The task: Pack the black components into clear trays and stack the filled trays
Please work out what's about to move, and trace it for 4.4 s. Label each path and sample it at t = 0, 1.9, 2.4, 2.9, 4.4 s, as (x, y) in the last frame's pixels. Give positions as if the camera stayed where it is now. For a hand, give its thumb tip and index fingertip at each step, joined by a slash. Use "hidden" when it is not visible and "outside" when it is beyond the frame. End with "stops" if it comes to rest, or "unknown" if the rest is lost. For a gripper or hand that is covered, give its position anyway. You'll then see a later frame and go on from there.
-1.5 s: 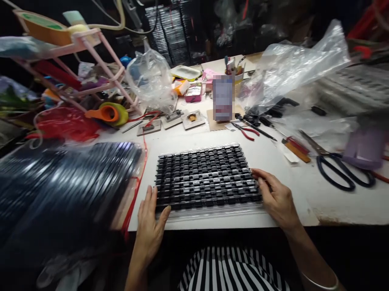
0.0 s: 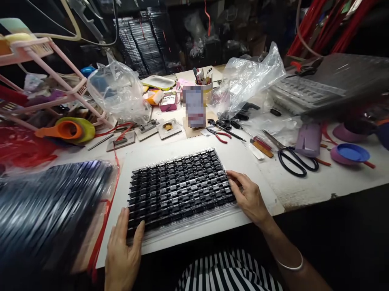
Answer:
clear tray of black components: (180, 192) hidden (200, 162) (200, 162) (187, 193)
clear ribbed plastic tray lid: hidden (63, 180) hidden hidden (180, 194)
left hand: (142, 224)/(126, 208) outside unknown

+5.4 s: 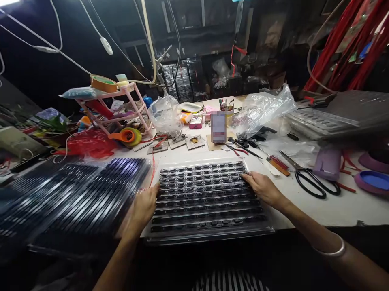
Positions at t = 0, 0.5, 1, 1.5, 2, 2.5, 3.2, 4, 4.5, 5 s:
clear ribbed plastic tray lid: (207, 199) (206, 195) (207, 194) (239, 144) (248, 148) (217, 154) (201, 158) (205, 194) stops
right hand: (243, 171)/(246, 181) (246, 188)/(246, 179) (241, 179)/(242, 169) (268, 172)/(269, 161) (274, 173)/(273, 164) (269, 163)/(267, 151) (256, 170)/(250, 160) (252, 206)/(246, 190) (217, 201)/(214, 179) (214, 191)/(210, 175)

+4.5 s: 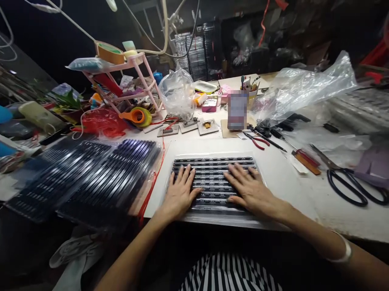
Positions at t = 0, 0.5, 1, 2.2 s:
clear tray of black components: (215, 188) (215, 188) (215, 188) (211, 177)
clear ribbed plastic tray lid: (215, 184) (217, 186) (217, 185) (211, 175)
left hand: (196, 185)/(192, 168) (187, 206)/(192, 179) (184, 198)/(187, 177) (167, 158)/(169, 166)
right hand: (230, 194)/(227, 170) (226, 183)/(223, 165) (230, 183)/(225, 170) (258, 152)/(260, 163)

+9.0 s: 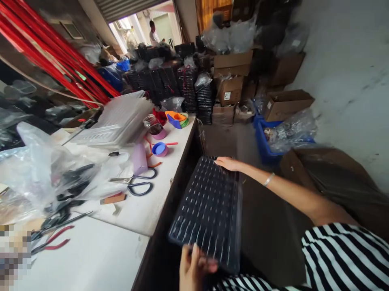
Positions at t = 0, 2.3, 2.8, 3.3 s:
clear tray of black components: (208, 209) (218, 185) (218, 185) hidden
clear ribbed plastic tray lid: (208, 207) (218, 184) (218, 184) hidden
right hand: (214, 164)/(214, 162) (241, 198)/(244, 189) unknown

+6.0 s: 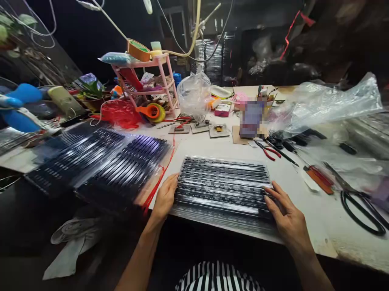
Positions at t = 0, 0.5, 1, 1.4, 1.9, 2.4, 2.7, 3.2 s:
clear tray of black components: (221, 190) (226, 189) (226, 189) (225, 188) (224, 188) (224, 188) (228, 190) (228, 199)
clear ribbed plastic tray lid: (221, 186) (185, 179) (153, 172) (130, 168) stops
right hand: (266, 198)/(263, 188) (299, 208)/(295, 190) (284, 207)/(281, 196) (240, 220)/(240, 194) (229, 225)/(235, 190) (285, 213)/(285, 198) (283, 216)/(283, 200) (291, 230)/(285, 213)

